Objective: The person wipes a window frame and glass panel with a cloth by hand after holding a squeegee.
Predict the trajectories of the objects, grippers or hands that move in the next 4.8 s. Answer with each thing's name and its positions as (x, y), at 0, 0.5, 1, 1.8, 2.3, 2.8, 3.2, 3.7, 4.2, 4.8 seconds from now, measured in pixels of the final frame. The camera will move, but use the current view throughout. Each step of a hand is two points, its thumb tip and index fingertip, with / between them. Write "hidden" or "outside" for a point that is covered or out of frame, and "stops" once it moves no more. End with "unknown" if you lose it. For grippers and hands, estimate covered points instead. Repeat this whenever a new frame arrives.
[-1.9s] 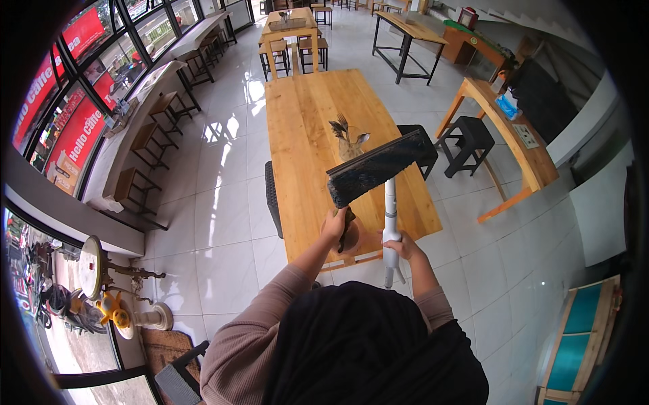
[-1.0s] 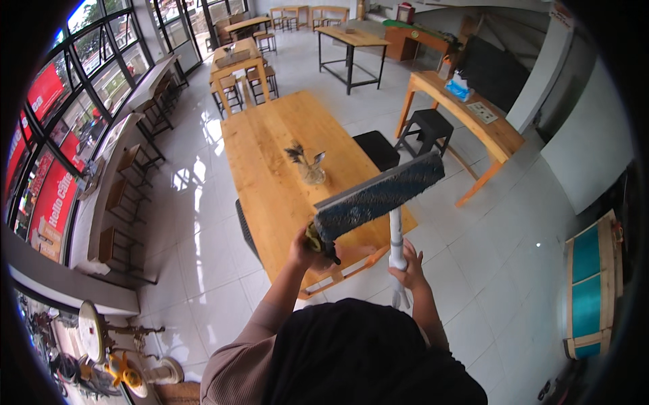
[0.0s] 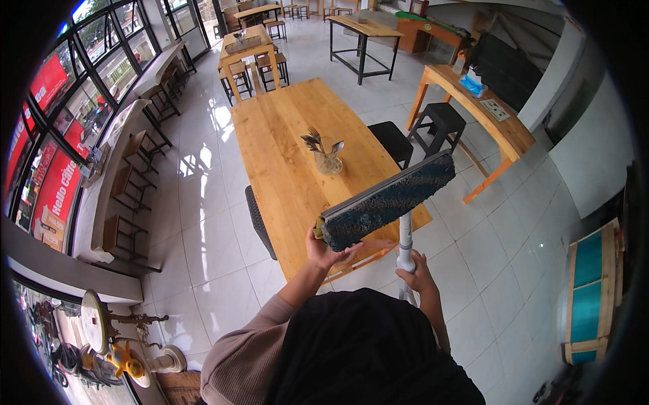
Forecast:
window squeegee with blue pad and white pole: (406, 223) (402, 225) (401, 226) (406, 233) (420, 249) (477, 322) outside hidden hidden hidden
olive-green and black cloth: (319, 229) (319, 244) hidden hidden (372, 254) (436, 345) outside hidden hidden hidden
left hand: (317, 222)/(342, 214) (320, 230)/(337, 221) (325, 223)/(341, 222) (336, 217)/(348, 223) (368, 227)/(379, 229) (456, 332)/(464, 342) outside unknown
right hand: (396, 274)/(401, 252) (397, 275)/(395, 258) (397, 277)/(392, 267) (398, 280)/(394, 272) (405, 290)/(408, 282) (426, 367)/(472, 348) outside unknown

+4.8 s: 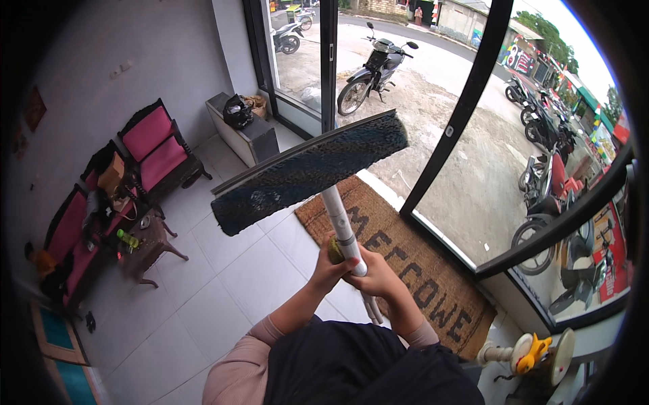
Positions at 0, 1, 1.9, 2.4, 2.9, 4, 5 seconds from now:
window squeegee with blue pad and white pole: (335, 206) (396, 86) (462, 81) (518, 118) (544, 160) (533, 208) (552, 194)
olive-green and black cloth: (335, 251) (388, 89) (429, 82) (476, 106) (521, 139) (562, 217) (569, 199)
left hand: (354, 261)/(342, 235) (395, 94)/(396, 89) (432, 81)/(435, 84) (479, 103)/(481, 107) (525, 139)/(526, 144) (563, 217)/(562, 223) (575, 205)/(571, 204)
right hand: (345, 276)/(341, 248) (387, 102)/(391, 96) (442, 82)/(448, 81) (499, 111)/(502, 117) (537, 155)/(537, 158) (539, 206)/(534, 208) (569, 197)/(570, 200)

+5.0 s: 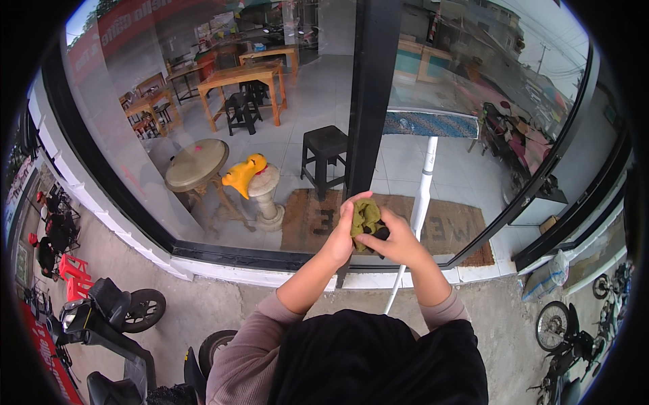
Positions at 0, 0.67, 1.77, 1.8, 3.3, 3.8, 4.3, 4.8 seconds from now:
olive-green and black cloth: (367, 223) outside (357, 146) (353, 135) (357, 96) (353, 136) (391, 42) (389, 17)
left hand: (346, 202)/(369, 194) (326, 218)/(333, 200) (339, 257)/(346, 253) (343, 258)/(350, 254) (271, 210)/(269, 203) (345, 179)/(345, 149) (398, 49)/(378, 11) (398, 30)/outside
right hand: (361, 240)/(367, 213) outside (348, 149)/(343, 143) (347, 143)/(342, 136) (355, 104)/(349, 92) (356, 153)/(361, 124) (395, 92)/(406, 61) (413, 123)/(417, 100)

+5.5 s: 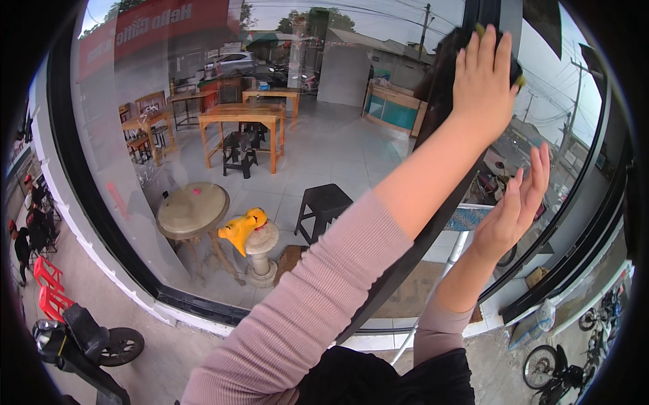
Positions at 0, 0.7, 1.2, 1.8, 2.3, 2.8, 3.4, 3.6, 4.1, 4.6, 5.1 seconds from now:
olive-green and black cloth: (492, 61) (487, 22) (464, 105) (418, 242) (363, 311) (435, 208) (359, 304) (349, 323) (339, 331) (330, 331) (278, 330)
left hand: (514, 90)/(503, 39) (512, 50)/(499, 3) (486, 154)/(486, 105) (422, 260)/(416, 229) (361, 320)/(365, 307) (440, 224)/(433, 187) (360, 316)/(356, 297) (348, 331)/(347, 316) (338, 339)/(340, 328) (330, 339)/(336, 330) (284, 339)/(282, 327)
right hand: (513, 182)/(533, 149) (485, 162)/(513, 132) (470, 142)/(491, 111) (406, 274)/(426, 254) (346, 324)/(368, 314) (427, 243)/(446, 217) (380, 287)/(403, 274) (374, 301)/(394, 291) (362, 303)/(385, 298) (366, 306)/(381, 302) (368, 310)/(379, 305)

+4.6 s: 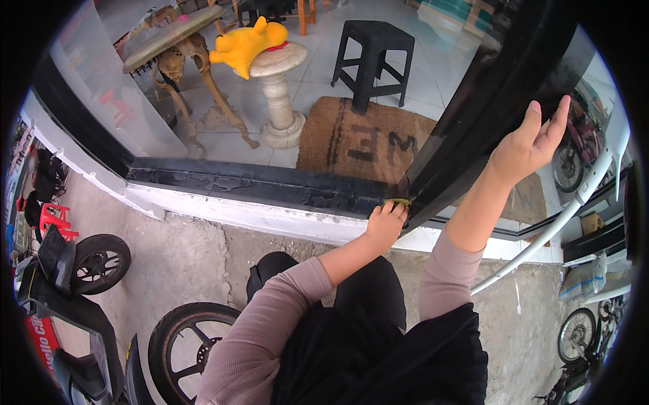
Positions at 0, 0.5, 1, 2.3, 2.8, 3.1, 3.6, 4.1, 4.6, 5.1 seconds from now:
olive-green and black cloth: (396, 208) (300, 199) (376, 208) (156, 173) (136, 174) (138, 173) (184, 177) (373, 218) (323, 206) (394, 214)
left hand: (395, 225)/(406, 207) (310, 218)/(308, 193) (382, 231)/(388, 207) (160, 172)/(160, 169) (138, 174)/(132, 168) (137, 173)/(133, 169) (189, 180)/(178, 174) (371, 229)/(368, 205) (325, 221)/(326, 194) (398, 224)/(401, 211)
right hand: (535, 101)/(563, 98) (537, 116)/(560, 105) (543, 125)/(561, 112) unknown

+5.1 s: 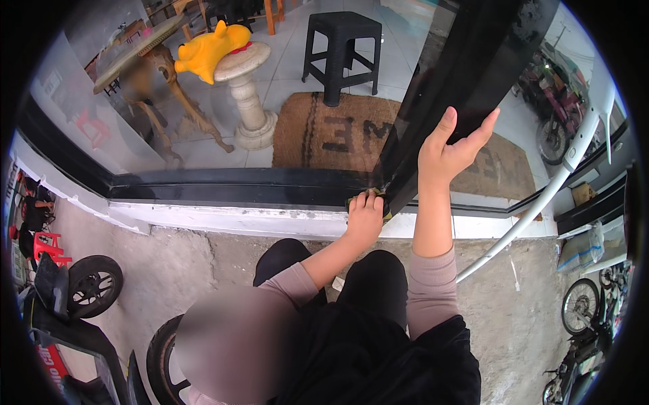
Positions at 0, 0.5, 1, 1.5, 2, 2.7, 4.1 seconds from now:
olive-green and black cloth: (371, 201) (380, 227) (395, 231) (379, 233) (375, 232) (382, 224) hidden
left hand: (377, 211)/(379, 198) (370, 239)/(380, 226) (389, 232)/(393, 216) (369, 208)/(372, 202) (364, 210)/(366, 201) (362, 212)/(363, 203) (367, 207)/(369, 197)
right hand: (448, 108)/(497, 110) (450, 115)/(497, 113) (393, 237)/(410, 225) (378, 238)/(384, 227) (378, 236)/(382, 229) (382, 221)/(395, 209) unknown

